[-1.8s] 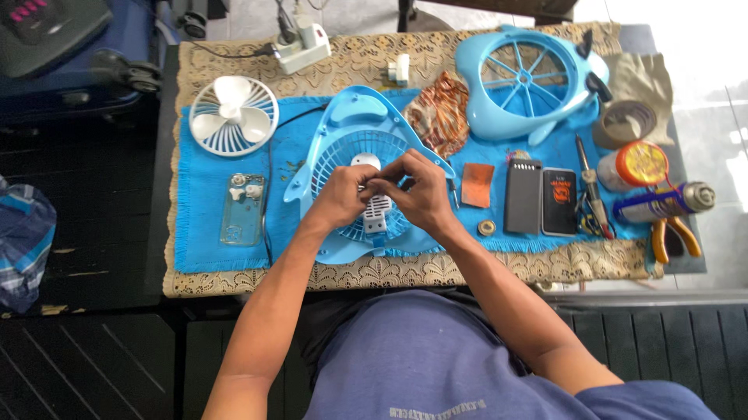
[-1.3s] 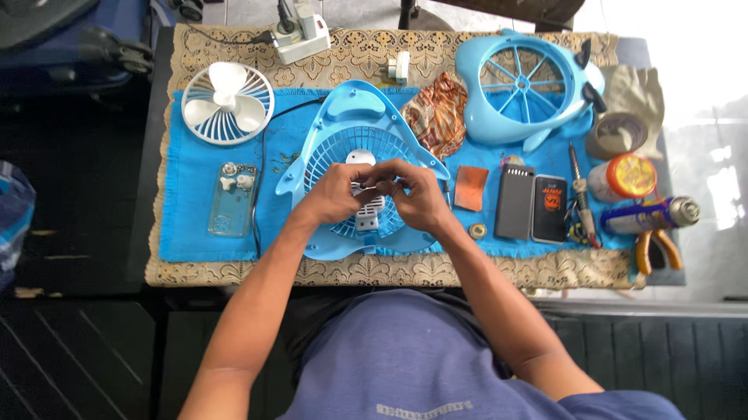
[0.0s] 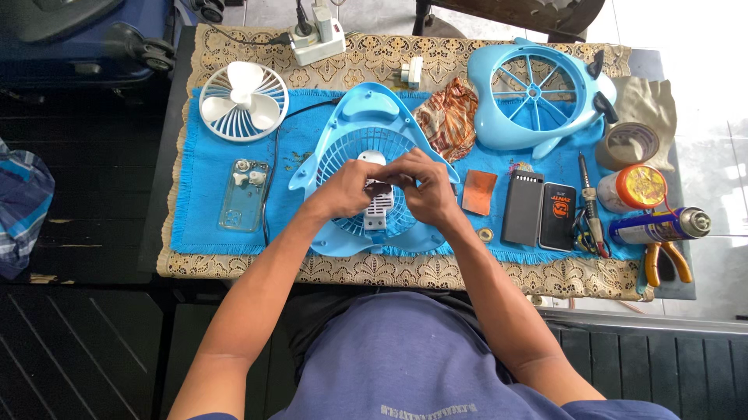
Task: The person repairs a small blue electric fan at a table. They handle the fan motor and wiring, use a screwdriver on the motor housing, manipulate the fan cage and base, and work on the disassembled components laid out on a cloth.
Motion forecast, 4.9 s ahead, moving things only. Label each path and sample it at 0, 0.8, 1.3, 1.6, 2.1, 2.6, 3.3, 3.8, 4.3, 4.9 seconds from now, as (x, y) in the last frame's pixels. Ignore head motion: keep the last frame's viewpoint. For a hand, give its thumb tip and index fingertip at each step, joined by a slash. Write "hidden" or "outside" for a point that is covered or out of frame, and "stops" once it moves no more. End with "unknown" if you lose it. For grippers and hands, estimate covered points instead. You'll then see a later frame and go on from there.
small black screwdriver: (386, 182) (378, 178) (389, 180) (392, 181) (395, 182) (398, 179) (382, 171) (363, 186) (366, 190) (367, 191)
left hand: (384, 191)/(393, 180) (377, 188)/(381, 171) (385, 193)/(390, 181) (389, 197)/(392, 180) (391, 198)/(391, 183) (395, 190)/(395, 178) (382, 189)/(384, 176) (373, 192)/(373, 179) (366, 195)/(375, 184) (370, 197)/(378, 186)
right hand: (402, 184)/(379, 173) (377, 186)/(374, 165) (387, 189)/(387, 170) (385, 189)/(389, 176) (388, 190)/(392, 179) (390, 190)/(398, 178) (379, 176)/(385, 164) (370, 188)/(378, 177) (367, 194)/(384, 186) (367, 195)/(389, 182)

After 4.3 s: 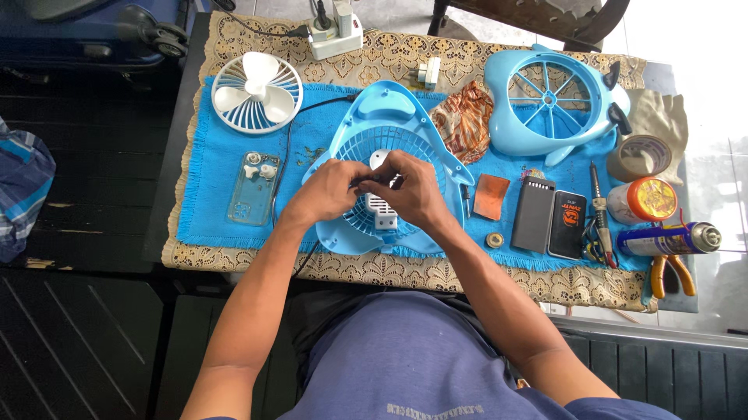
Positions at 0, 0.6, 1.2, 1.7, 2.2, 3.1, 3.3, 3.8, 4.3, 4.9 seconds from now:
small black screwdriver: (362, 183) (363, 184) (364, 184) (364, 176) (363, 173) (361, 168) (359, 168) (359, 169) (358, 170) (356, 174)
left hand: (362, 189)/(372, 178) (367, 190)/(375, 179) (372, 190)/(371, 178) (372, 186)/(377, 156) (370, 187)/(381, 136) (377, 188)/(374, 149) (377, 188)/(375, 147) (374, 186)/(376, 142) (374, 185)/(379, 138) (373, 188)/(376, 136)
right hand: (364, 186)/(381, 178) (363, 188)/(386, 174) (371, 184)/(379, 178) (370, 183)/(362, 168) (380, 177)/(361, 165) (368, 184)/(366, 162) (365, 178)/(372, 165) (360, 182)/(369, 163) (374, 175)/(362, 155) (366, 180)/(361, 160)

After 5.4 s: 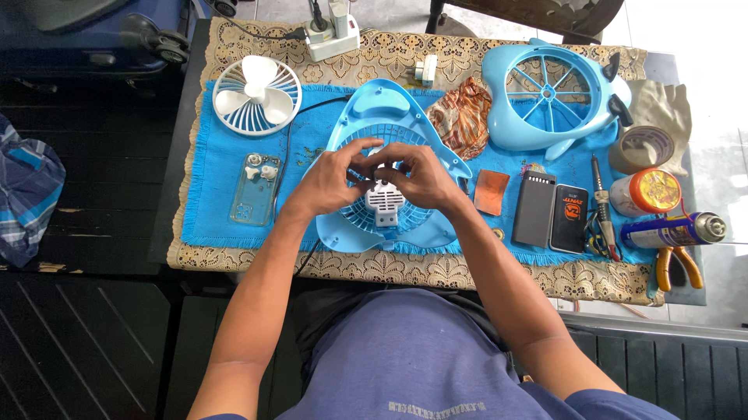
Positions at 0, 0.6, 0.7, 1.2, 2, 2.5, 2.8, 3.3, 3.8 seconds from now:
small black screwdriver: (362, 175) (362, 175) (362, 174) (373, 176) (383, 159) (396, 151) (395, 152) (392, 156) (393, 148)
left hand: (372, 189)/(383, 140) (372, 185)/(382, 150) (375, 185)/(378, 151) (368, 185)/(377, 137) (369, 173)/(371, 153) (379, 200)/(371, 168) (377, 197)/(372, 170) (379, 181)/(382, 156) (386, 159)/(391, 149)
right hand: (375, 175)/(366, 163) (376, 173)/(363, 157) (374, 179)/(368, 156) (376, 171)/(366, 158) (391, 147)/(391, 132) (402, 145)/(408, 133) (399, 149)/(405, 135) (387, 158)/(398, 148) (384, 155)/(398, 144)

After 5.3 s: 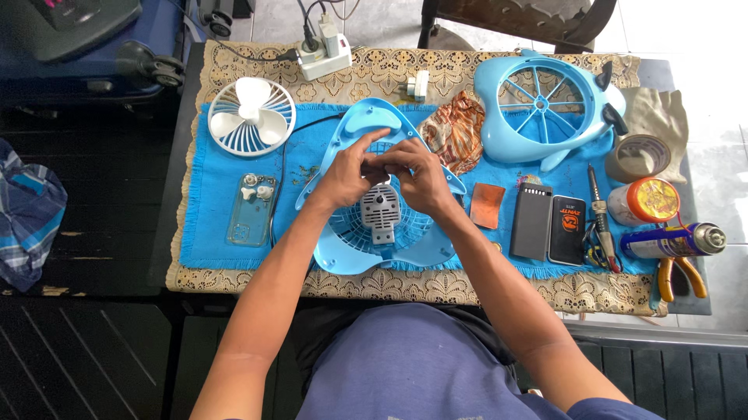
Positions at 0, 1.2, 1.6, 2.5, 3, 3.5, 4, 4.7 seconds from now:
small black screwdriver: (383, 168) (382, 168) (377, 166) (377, 166) (378, 167) (383, 166) (383, 166) (401, 162)
left hand: (386, 178)/(389, 132) (386, 180)/(392, 127) (386, 180)/(391, 130) (385, 179)/(392, 134) (389, 180)/(393, 136) (391, 180)/(390, 148) (387, 180)/(386, 150) (380, 177)/(395, 153)
right hand: (392, 168)/(374, 160) (386, 170)/(378, 156) (381, 171)/(382, 156) (380, 178)/(374, 157) (388, 173)/(377, 161) (391, 170)/(385, 159) (385, 170)/(386, 157) (410, 151)/(408, 138)

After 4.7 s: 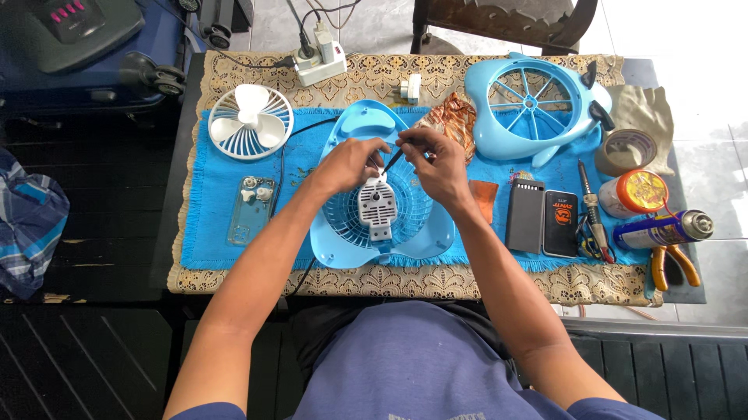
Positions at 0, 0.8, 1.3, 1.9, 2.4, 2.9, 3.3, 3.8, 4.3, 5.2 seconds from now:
small black screwdriver: (395, 159) (352, 145) (272, 184) (322, 136) (360, 162) stops
left hand: (375, 175)/(388, 151) (327, 169)/(324, 162) (263, 209)/(263, 205) (255, 184)/(251, 178) (355, 173)/(357, 161) (359, 172)/(365, 160) (363, 173)/(358, 166) (361, 174)/(354, 171) (367, 172)/(362, 145) (370, 173)/(364, 146)
right hand: (404, 148)/(401, 135) (375, 122)/(376, 125) (282, 180)/(290, 170) (335, 130)/(339, 124) (364, 155)/(373, 149) (356, 165)/(373, 160) (353, 168)/(367, 160) (358, 172)/(367, 166) (362, 164)/(364, 154) (372, 168)/(361, 155)

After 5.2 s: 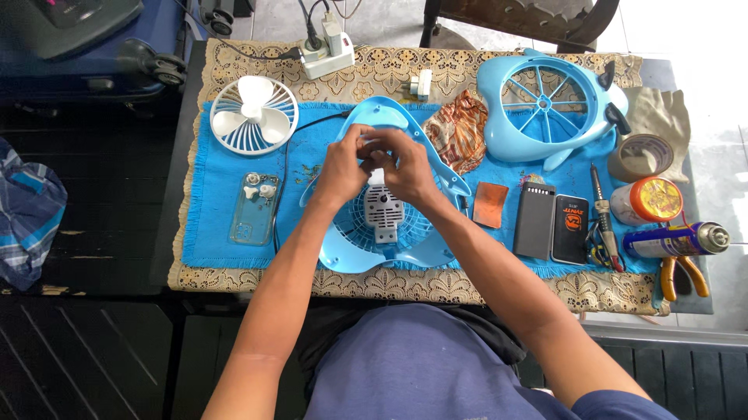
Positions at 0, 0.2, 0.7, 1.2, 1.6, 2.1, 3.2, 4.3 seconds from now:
left hand: (378, 161)/(372, 131) (377, 155)/(368, 136) (375, 159)/(375, 123) (379, 164)/(377, 120) (380, 162)/(370, 126) (383, 162)/(369, 122) (377, 160)/(371, 115) (375, 160)/(375, 135)

